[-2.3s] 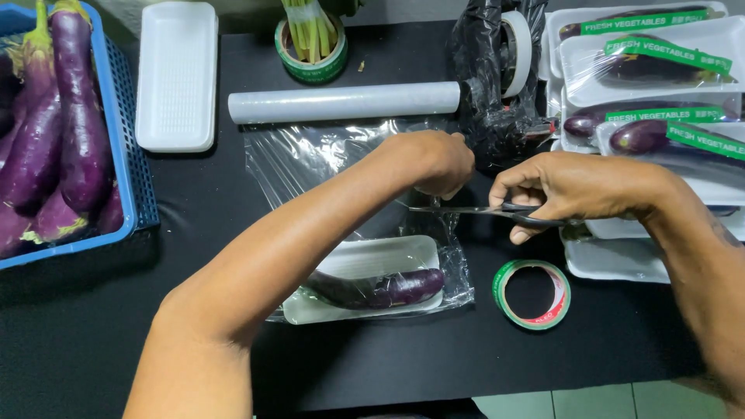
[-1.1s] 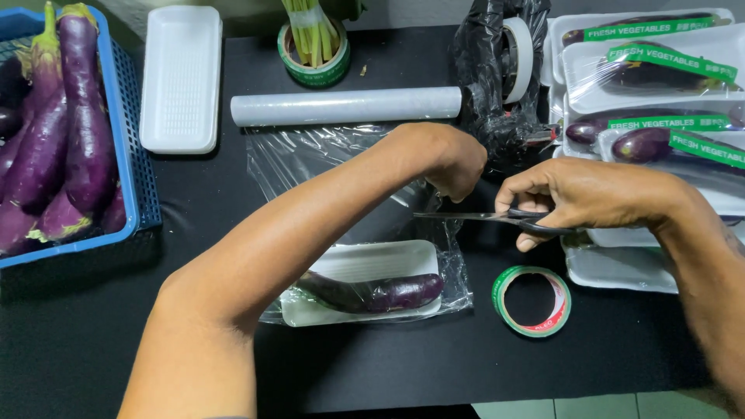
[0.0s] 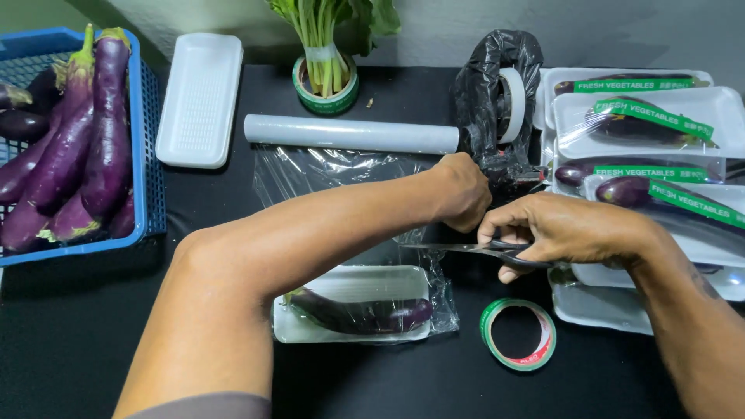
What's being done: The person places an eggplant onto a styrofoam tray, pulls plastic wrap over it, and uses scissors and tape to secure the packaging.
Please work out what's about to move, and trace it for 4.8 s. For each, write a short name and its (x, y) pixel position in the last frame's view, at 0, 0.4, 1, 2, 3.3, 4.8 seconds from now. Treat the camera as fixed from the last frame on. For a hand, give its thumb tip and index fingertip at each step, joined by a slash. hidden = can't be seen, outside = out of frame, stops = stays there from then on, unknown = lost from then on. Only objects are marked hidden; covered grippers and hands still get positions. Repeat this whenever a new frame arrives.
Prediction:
roll of clear plastic wrap: (352, 134) (352, 134) (352, 134) (352, 134) (333, 96) hidden
black-handled scissors: (477, 248) (482, 253) (484, 259) (486, 256) (467, 252) (447, 253)
left hand: (478, 216)/(466, 212) (473, 204)/(467, 204) (450, 203)/(451, 205) (381, 179)/(394, 179) (333, 89)/(357, 61) unknown
right hand: (500, 283)/(486, 261) (506, 289)/(493, 265) (508, 294)/(495, 272) (506, 293)/(500, 274) (494, 292)/(480, 264) (475, 300)/(463, 244)

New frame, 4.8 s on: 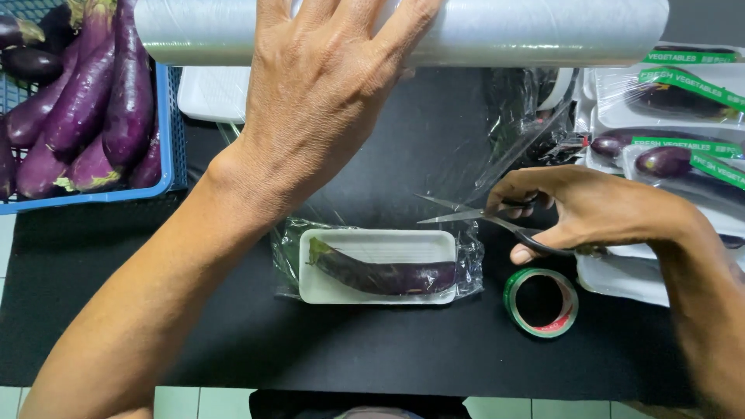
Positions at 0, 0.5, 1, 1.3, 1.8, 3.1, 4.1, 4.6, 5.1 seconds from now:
roll of clear plastic wrap: hidden (393, 23) (399, 22) (402, 24) (409, 22) (420, 20) (427, 12) (436, 0) (410, 34)
black-handled scissors: (480, 214) (484, 215) (468, 215) (445, 213) (415, 215) (353, 204) (236, 180) (227, 170) (443, 353)
right hand: (510, 258)/(495, 207) (520, 261)/(499, 218) (498, 264)/(482, 215) (477, 260)/(462, 209) (448, 265)/(441, 188) (364, 253)/(364, 196) (313, 243)/(344, 202) (311, 263)/(308, 202) (482, 385)/(466, 349)

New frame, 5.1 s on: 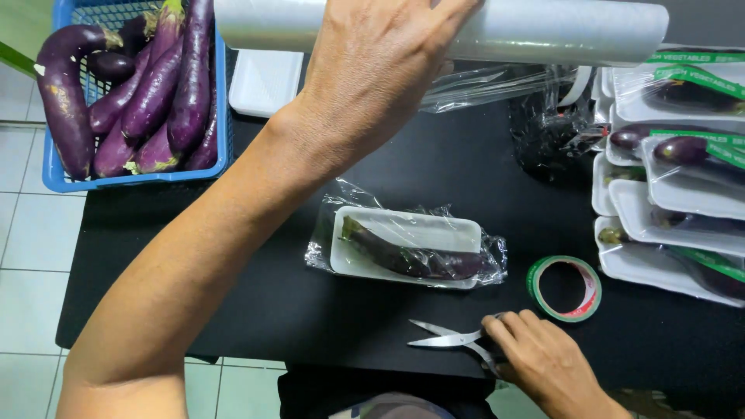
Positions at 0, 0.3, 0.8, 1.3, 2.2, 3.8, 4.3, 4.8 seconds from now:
roll of clear plastic wrap: (442, 26) (455, 36) (463, 59) (452, 50) (433, 35) hidden hidden (597, 32)
left hand: (432, 47)/outside (446, 71)/outside (447, 75)/(495, 16) unknown
right hand: (502, 370)/(486, 332) (503, 369)/(491, 322) (461, 163)/(463, 165) (486, 194)/(494, 196) (525, 113)/(539, 35) unknown

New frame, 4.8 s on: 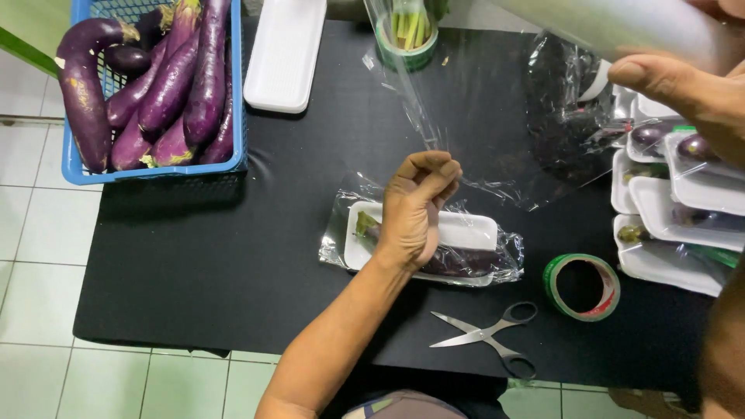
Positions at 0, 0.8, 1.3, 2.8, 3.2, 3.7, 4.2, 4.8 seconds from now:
roll of clear plastic wrap: (629, 23) (616, 24) (611, 29) (503, 72) (449, 82) (439, 89) stops
left hand: (455, 170)/(442, 160) (379, 92)/(403, 69) (350, 86)/(364, 82) (332, 95)/(312, 36) (357, 98)/(343, 79) (368, 104)/(361, 80) (353, 94)/(354, 54) (348, 121)/(345, 126)
right hand: (616, 69)/(626, 61) (621, 88)/(631, 63) (612, 85)/(618, 69) (683, 114)/(651, 83) (555, 81)/(560, 81) (504, 132)/(533, 99) (506, 141)/(521, 117) (509, 148)/(525, 136)

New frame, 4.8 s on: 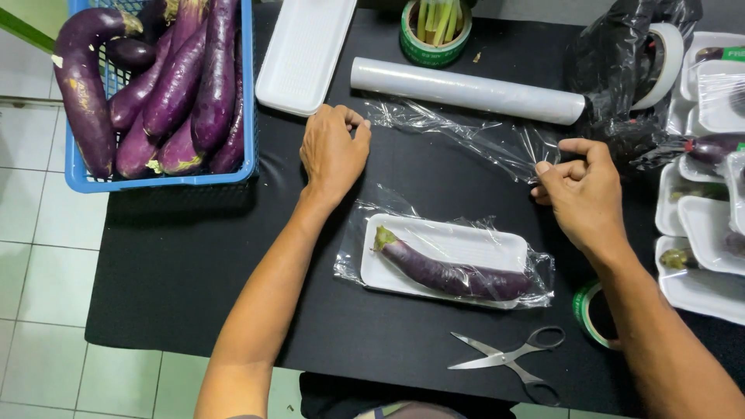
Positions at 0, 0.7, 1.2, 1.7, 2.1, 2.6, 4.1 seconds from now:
left hand: (363, 124)/(360, 130) (354, 127)/(360, 135) (349, 125)/(351, 129) (373, 132)/(372, 139) (359, 143)/(358, 151) (353, 154)/(356, 162) (349, 151)/(354, 162)
right hand: (541, 163)/(561, 148) (544, 168)/(562, 162) (553, 170)/(566, 163) (552, 169)/(561, 165) (555, 166)/(565, 163) (551, 179)/(562, 173) (468, 115)/(473, 74)

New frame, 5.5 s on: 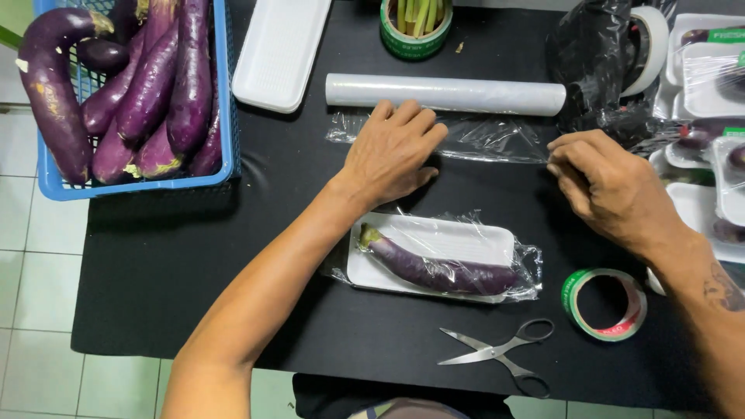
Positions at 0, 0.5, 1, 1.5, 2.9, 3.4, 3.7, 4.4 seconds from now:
roll of clear plastic wrap: (445, 94) (449, 92) (450, 74) (447, 85) (444, 95) (444, 79) (443, 82) (442, 104)
left hand: (431, 170)/(429, 138) (353, 97)/(362, 118) (348, 74)/(367, 99) (357, 107)/(362, 120) (364, 153)/(366, 163) (359, 160)/(360, 156) (356, 165)/(357, 164) (350, 158)/(357, 159)
right hand: (554, 168)/(557, 160) (557, 172)/(557, 159) (557, 175)/(553, 162) (567, 170)/(571, 161) (552, 167)/(540, 174) (548, 190)/(529, 188) (547, 197)/(532, 194) (471, 128)/(475, 85)

